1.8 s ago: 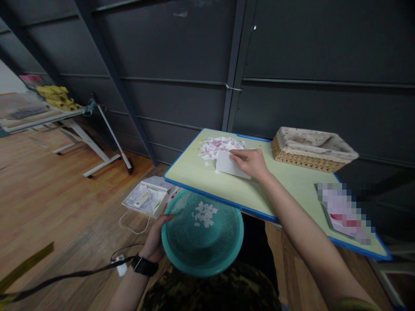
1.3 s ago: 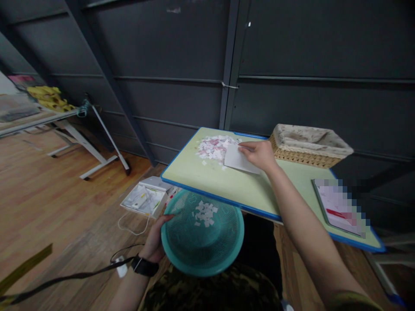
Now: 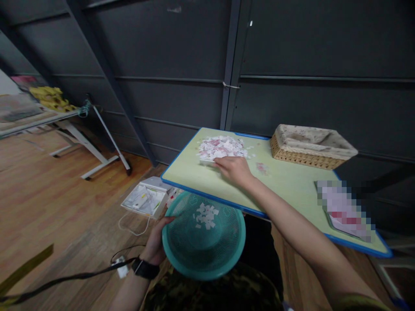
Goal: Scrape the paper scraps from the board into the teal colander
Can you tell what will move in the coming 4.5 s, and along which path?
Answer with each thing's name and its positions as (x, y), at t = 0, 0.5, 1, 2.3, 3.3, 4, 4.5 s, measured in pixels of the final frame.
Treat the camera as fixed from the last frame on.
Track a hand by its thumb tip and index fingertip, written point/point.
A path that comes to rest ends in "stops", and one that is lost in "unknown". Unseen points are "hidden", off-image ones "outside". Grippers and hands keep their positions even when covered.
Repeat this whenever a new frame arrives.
white scraper card: (212, 162) (225, 162) (237, 162) (238, 166) (231, 179) (232, 157) (235, 153)
right hand: (216, 164)/(214, 164) (230, 157)/(226, 156) (237, 154)/(235, 153) (236, 157)/(236, 158) (230, 173)/(240, 169) (235, 149)/(235, 149) (239, 148)/(236, 145)

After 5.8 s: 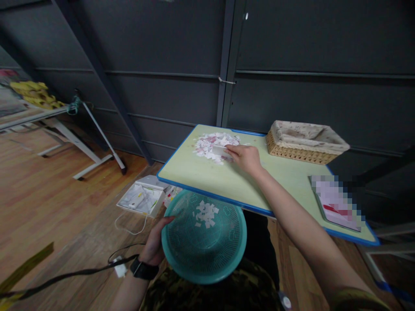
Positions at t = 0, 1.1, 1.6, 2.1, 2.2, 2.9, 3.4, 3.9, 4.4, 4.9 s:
teal plastic colander: (204, 236) (203, 234) (203, 234) (202, 233) (202, 232) (199, 229) (199, 229) (198, 228) (192, 221) (180, 220)
white scraper card: (224, 152) (214, 159) (215, 160) (213, 159) (211, 161) (211, 164) (227, 169) (228, 168) (217, 170) (196, 150)
left hand: (178, 219)/(181, 218) (177, 217)/(183, 214) (177, 216)/(183, 211) (176, 217)/(182, 214) (176, 217)/(181, 211) (173, 215)/(175, 214) (172, 215)/(174, 213) (171, 214)/(173, 215) (166, 211)/(170, 210) (153, 214)/(159, 209)
right hand: (227, 150)/(225, 147) (217, 159)/(214, 157) (218, 158)/(214, 155) (217, 158)/(213, 155) (215, 160)/(212, 157) (216, 161)/(212, 159) (227, 158)/(232, 161) (229, 157)/(236, 159) (218, 160)/(226, 161) (197, 143)/(200, 143)

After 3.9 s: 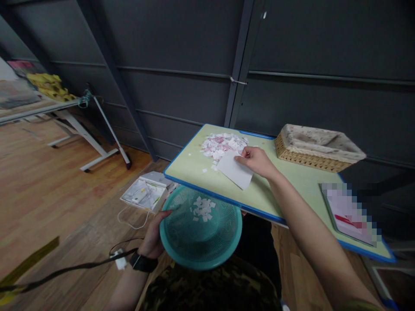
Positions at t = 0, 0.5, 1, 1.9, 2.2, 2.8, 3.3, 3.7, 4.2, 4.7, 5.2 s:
teal plastic colander: (201, 228) (196, 221) (183, 218) (189, 220) (192, 221) (194, 219) (203, 222) (202, 225) (203, 228) stops
white scraper card: (235, 169) (224, 171) (203, 149) (202, 169) (212, 168) (207, 175) (232, 148) (243, 154) (240, 158) stops
left hand: (175, 212)/(177, 213) (170, 209)/(174, 207) (158, 210)/(163, 206) (163, 211)/(168, 206) (166, 211)/(167, 209) (168, 211)/(170, 207) (178, 214)/(181, 207) (179, 216)/(185, 209) (180, 217)/(184, 206) (180, 216)/(185, 208) (180, 216)/(185, 212)
right hand: (237, 158)/(243, 161) (225, 161)/(233, 162) (205, 142)/(207, 142) (206, 164)/(209, 165) (214, 157)/(216, 158) (208, 163)/(208, 164) (242, 139)/(239, 139) (251, 149)/(246, 145) (247, 151)/(242, 148) stops

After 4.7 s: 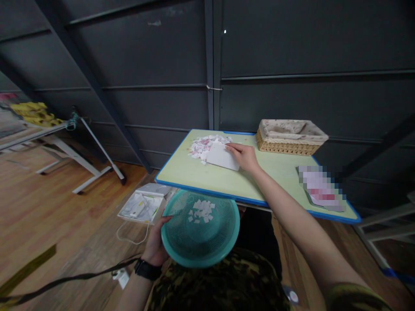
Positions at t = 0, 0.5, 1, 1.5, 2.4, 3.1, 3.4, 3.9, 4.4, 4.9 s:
white scraper card: (223, 156) (225, 156) (229, 159) (229, 160) (228, 163) (236, 160) stops
right hand: (228, 148)/(224, 147) (229, 148)/(225, 146) (231, 147)/(228, 148) (231, 147)/(228, 148) (233, 148)/(230, 152) (239, 147)/(237, 150) (242, 146)/(240, 149) (246, 147)/(244, 150) (244, 148)/(244, 151) (241, 149)/(241, 152)

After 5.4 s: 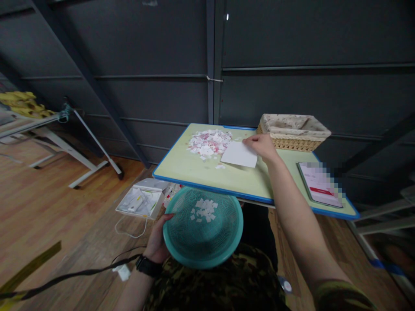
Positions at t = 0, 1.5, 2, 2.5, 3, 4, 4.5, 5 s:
white scraper card: (239, 155) (240, 160) (239, 160) (237, 162) (236, 160) (250, 162) (231, 159) (216, 159)
right hand: (244, 142)/(243, 146) (239, 147)/(240, 150) (238, 146)/(239, 150) (234, 148)/(236, 152) (235, 148)/(236, 151) (244, 148)/(246, 152) (233, 145)/(233, 149) (221, 152)/(224, 152)

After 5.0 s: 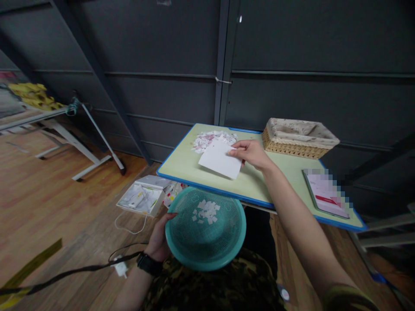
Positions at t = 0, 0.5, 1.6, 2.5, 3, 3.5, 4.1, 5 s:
white scraper card: (220, 160) (205, 159) (201, 159) (204, 160) (213, 151) (227, 151) (229, 153) (250, 173)
right hand: (227, 154)/(229, 154) (207, 153)/(208, 152) (211, 155)/(211, 155) (214, 155)/(214, 156) (224, 147)/(225, 149) (236, 147)/(234, 147) (237, 150)/(235, 150) (266, 175)/(262, 176)

